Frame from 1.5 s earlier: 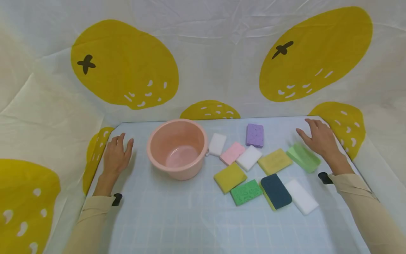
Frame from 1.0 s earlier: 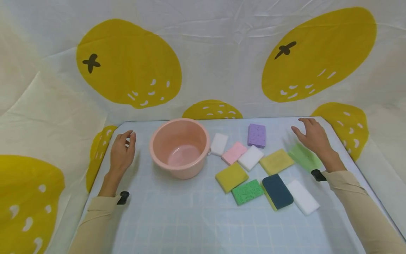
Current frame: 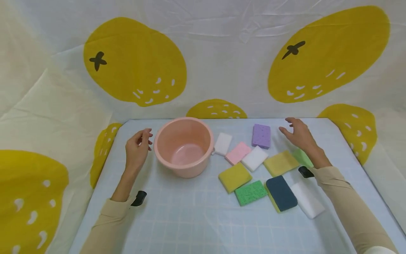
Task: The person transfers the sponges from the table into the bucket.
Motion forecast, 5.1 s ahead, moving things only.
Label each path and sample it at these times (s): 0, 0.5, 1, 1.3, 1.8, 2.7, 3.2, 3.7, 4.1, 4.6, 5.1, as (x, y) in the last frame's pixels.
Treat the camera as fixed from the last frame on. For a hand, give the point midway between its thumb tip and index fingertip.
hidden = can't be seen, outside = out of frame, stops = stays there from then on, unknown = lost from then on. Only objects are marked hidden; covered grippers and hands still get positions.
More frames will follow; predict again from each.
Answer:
purple sponge: (261, 135) (261, 135) (261, 135) (261, 136) (261, 136) (260, 133) (259, 126) (254, 120) (248, 116) (235, 114) (217, 120)
left hand: (147, 130) (153, 132) (155, 135) (156, 137) (160, 140) stops
right hand: (284, 124) (275, 125) (269, 130) (268, 131) (268, 132) (268, 124) (269, 116) (264, 110) (258, 106) (244, 102) (223, 106)

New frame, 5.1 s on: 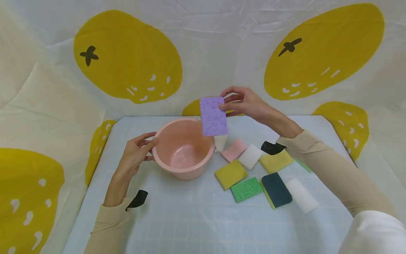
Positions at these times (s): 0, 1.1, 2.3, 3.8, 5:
purple sponge: (214, 116) (185, 144) (183, 159) stops
right hand: (220, 102) (186, 130) (178, 152) (186, 131) (216, 123)

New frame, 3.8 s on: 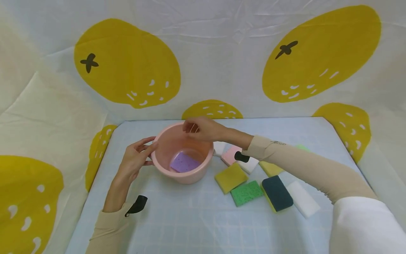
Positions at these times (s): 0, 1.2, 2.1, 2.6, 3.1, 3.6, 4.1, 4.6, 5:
small white sponge: (219, 146) (219, 146) (219, 146) (219, 144) (219, 143) (221, 140) (226, 133) (226, 125) (221, 120)
right hand: (184, 135) (214, 126) (223, 135) (224, 141) (225, 136) (228, 132) (235, 126) (236, 115) (231, 110)

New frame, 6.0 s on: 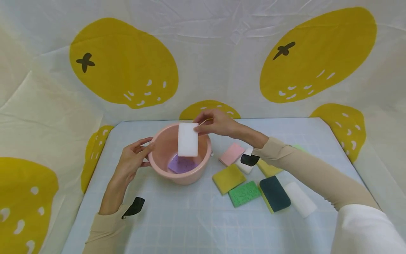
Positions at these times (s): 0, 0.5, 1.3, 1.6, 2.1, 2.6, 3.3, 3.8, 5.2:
small white sponge: (188, 140) (179, 151) (179, 163) stops
right hand: (194, 128) (182, 139) (177, 153) (176, 155) (174, 148) (183, 140) (201, 132) (217, 131) (235, 146)

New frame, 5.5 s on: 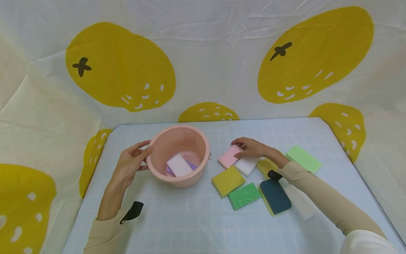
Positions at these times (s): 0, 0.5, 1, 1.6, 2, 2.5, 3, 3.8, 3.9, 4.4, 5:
pink sponge: (230, 156) (232, 157) (232, 157) (230, 151) (231, 145) (228, 137) (213, 134) (187, 144) (185, 143) (181, 144) (175, 157)
right hand: (234, 151) (236, 150) (238, 149) (241, 144) (244, 140) (242, 131) (227, 128) (198, 136) (196, 136) (187, 138) (180, 150)

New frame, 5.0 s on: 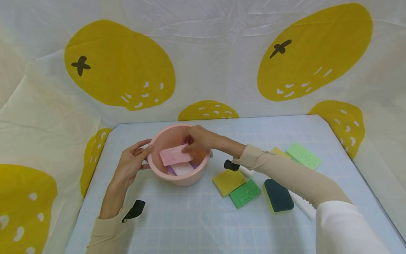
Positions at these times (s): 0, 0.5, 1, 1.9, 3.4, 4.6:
pink sponge: (176, 155) (177, 164) (181, 163) stops
right hand: (181, 148) (181, 158) (183, 160) (187, 144) (222, 146) (224, 174)

